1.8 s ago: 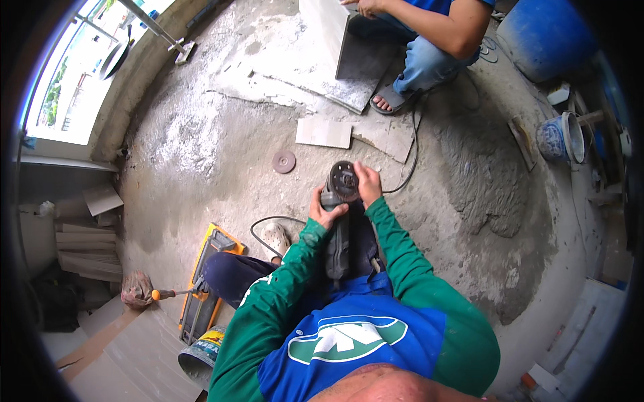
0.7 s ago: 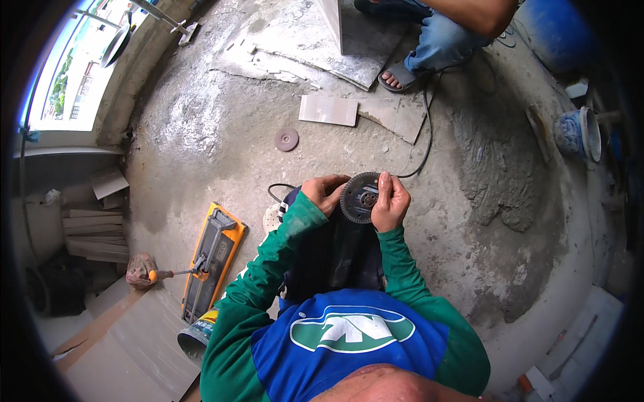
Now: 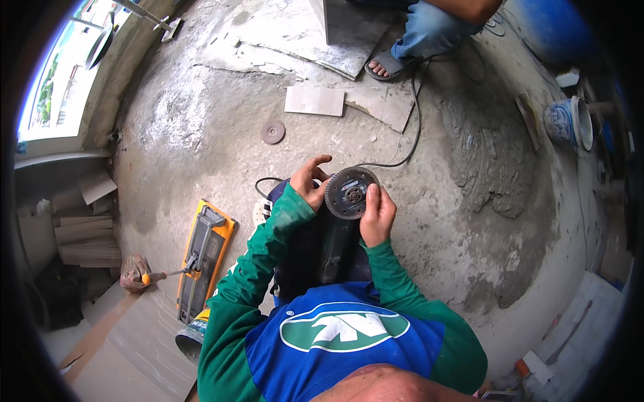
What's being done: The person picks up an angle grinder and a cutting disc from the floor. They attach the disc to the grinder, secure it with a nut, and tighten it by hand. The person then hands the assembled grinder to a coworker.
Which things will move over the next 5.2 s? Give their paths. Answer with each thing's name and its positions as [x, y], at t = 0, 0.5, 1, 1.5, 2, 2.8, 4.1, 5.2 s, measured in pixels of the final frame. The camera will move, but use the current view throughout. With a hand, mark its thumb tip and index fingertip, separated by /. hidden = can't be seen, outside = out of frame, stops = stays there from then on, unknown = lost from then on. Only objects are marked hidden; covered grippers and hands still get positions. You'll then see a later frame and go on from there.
dark corded angle grinder: [335, 233] [335, 235] [323, 228] [318, 227] [319, 227] [316, 233] [308, 229] [306, 235]
black toothed metal cutting disc: [351, 193] [351, 195] [327, 188] [319, 189] [322, 190] [318, 197] [306, 193] [303, 199]
small metal lock nut: [354, 196] [353, 198] [327, 191] [322, 192] [329, 193] [324, 202] [306, 194] [301, 202]
left hand: [331, 182]/[327, 158] [334, 182]/[335, 164] [313, 177]/[320, 167] [307, 178]/[314, 171] [308, 173]/[317, 161] [314, 185]/[319, 161] [301, 166]/[308, 175] [286, 177]/[291, 181]
right hand: [376, 182]/[366, 191] [384, 172]/[372, 186] [351, 170]/[344, 183] [342, 167]/[334, 178] [327, 162]/[335, 176] [325, 167]/[340, 183] [319, 169]/[332, 185] [308, 175]/[323, 187]

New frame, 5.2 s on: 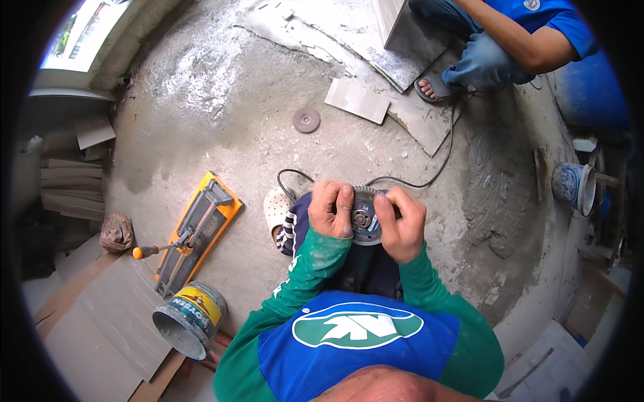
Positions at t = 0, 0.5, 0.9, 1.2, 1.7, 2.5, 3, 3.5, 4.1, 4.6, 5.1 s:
dark corded angle grinder: [359, 253] [357, 248] [345, 210] [305, 165] [299, 184] stops
black toothed metal cutting disc: [363, 215] [370, 214] [344, 170] [275, 116] [254, 137] [249, 138] [248, 136] [239, 135] [268, 125] [345, 127] [336, 124]
small metal lock nut: [360, 218] [370, 213] [360, 162] [292, 114] [271, 137] [267, 138] [265, 137] [257, 137] [282, 127] [350, 128] [343, 126]
left hand: [348, 187]/[348, 191] [298, 188]/[297, 176] [333, 195]/[344, 145] [313, 148]/[291, 120] [303, 166]/[280, 152] [300, 168]/[278, 156] [300, 168]/[279, 154] [298, 169]/[279, 155] [293, 173]/[279, 157] stops
right hand: [380, 195]/[388, 209] [348, 250]/[387, 213] [337, 209]/[354, 174] [310, 146]/[316, 130] [291, 140]/[297, 137] [290, 143]/[290, 134] [294, 142]/[288, 131] [286, 143]/[279, 135] [311, 131]/[310, 136] [366, 135]/[370, 137] [356, 132]/[357, 127]

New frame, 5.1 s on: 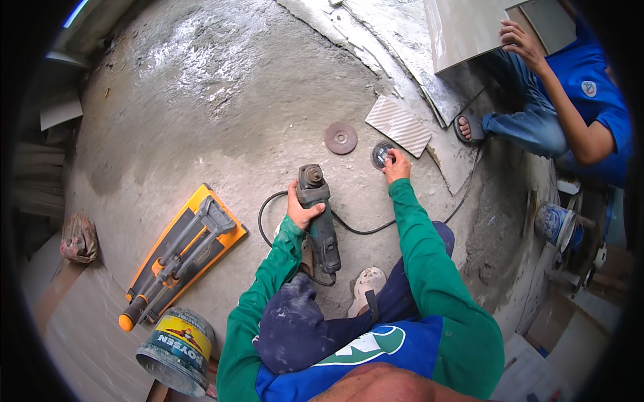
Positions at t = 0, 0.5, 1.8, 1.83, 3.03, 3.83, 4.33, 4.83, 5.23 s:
reddish-brown abrasive disc: [341, 138] [338, 137] [374, 186] [370, 186] [367, 198] [327, 184] [330, 184] [326, 182] [323, 181]
left hand: [323, 206]/[302, 180] [319, 207]/[299, 182] [327, 210]/[304, 179] [327, 210]/[304, 179] [329, 212]/[316, 180] stops
right hand: [386, 160]/[387, 153] [342, 143]/[351, 123] [369, 140]/[355, 165] [358, 148]/[349, 166] [366, 159]/[356, 176] [328, 154]/[330, 164] [340, 154]/[341, 159] [386, 165]/[388, 154] [384, 166]/[383, 159]

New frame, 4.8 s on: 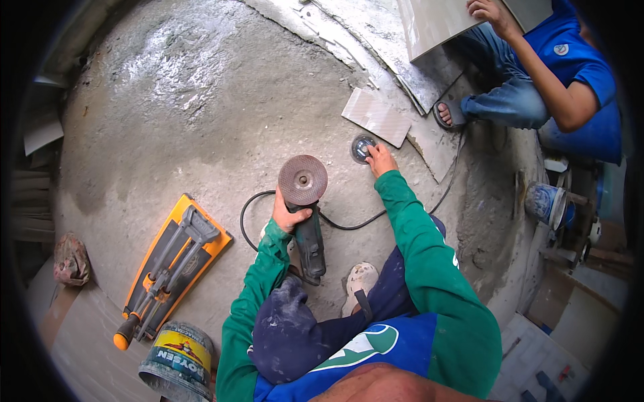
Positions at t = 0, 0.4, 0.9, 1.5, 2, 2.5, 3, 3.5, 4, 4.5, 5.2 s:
small metal lock nut: [366, 150] [367, 160] [350, 163] [322, 166] [302, 184] [302, 184] [302, 183] [304, 183] stops
right hand: [369, 158]/[369, 147] [366, 159]/[364, 153] [355, 163]/[344, 158] [325, 175]/[321, 159] [312, 191]/[306, 173] [316, 188]/[308, 173] [315, 191]/[309, 175] [314, 191]/[311, 173] [314, 190]/[311, 170] [315, 189]/[313, 171] [320, 187]/[315, 173]

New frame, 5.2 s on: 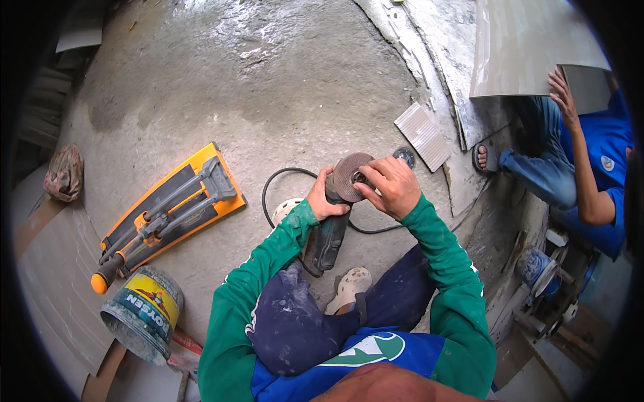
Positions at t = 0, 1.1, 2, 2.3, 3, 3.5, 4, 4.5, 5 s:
right hand: [363, 185]/[364, 170] [367, 187]/[368, 175] [365, 189]/[367, 169] [351, 196]/[356, 157] [345, 193]/[358, 151] [349, 181]/[355, 160] [346, 195]/[353, 154] [355, 167]/[371, 136] [357, 185]/[355, 158]

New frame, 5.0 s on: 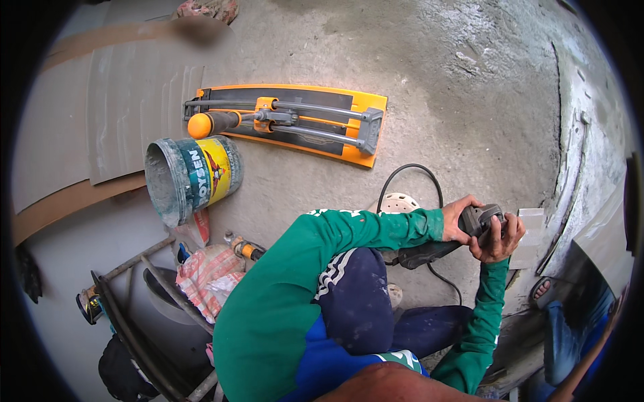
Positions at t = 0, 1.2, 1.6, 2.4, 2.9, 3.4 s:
dark corded angle grinder: [445, 241] [453, 247] [479, 245] [522, 282] [529, 298] [594, 300]
reddish-brown abrasive disc: [494, 227] [504, 238] [519, 223] [565, 269] [575, 275] hidden
small metal lock nut: hidden hidden [519, 225] [566, 270] [576, 276] hidden
left hand: [468, 245]/[481, 207] [460, 239]/[476, 193] [490, 234]/[503, 198] [465, 290]/[498, 251] [433, 341]/[476, 319] [426, 334]/[471, 320]
right hand: [474, 235]/[493, 217] [470, 234]/[492, 211] [459, 254]/[478, 243] [509, 288]/[518, 283] [512, 309]/[529, 297] [488, 326]/[491, 320]

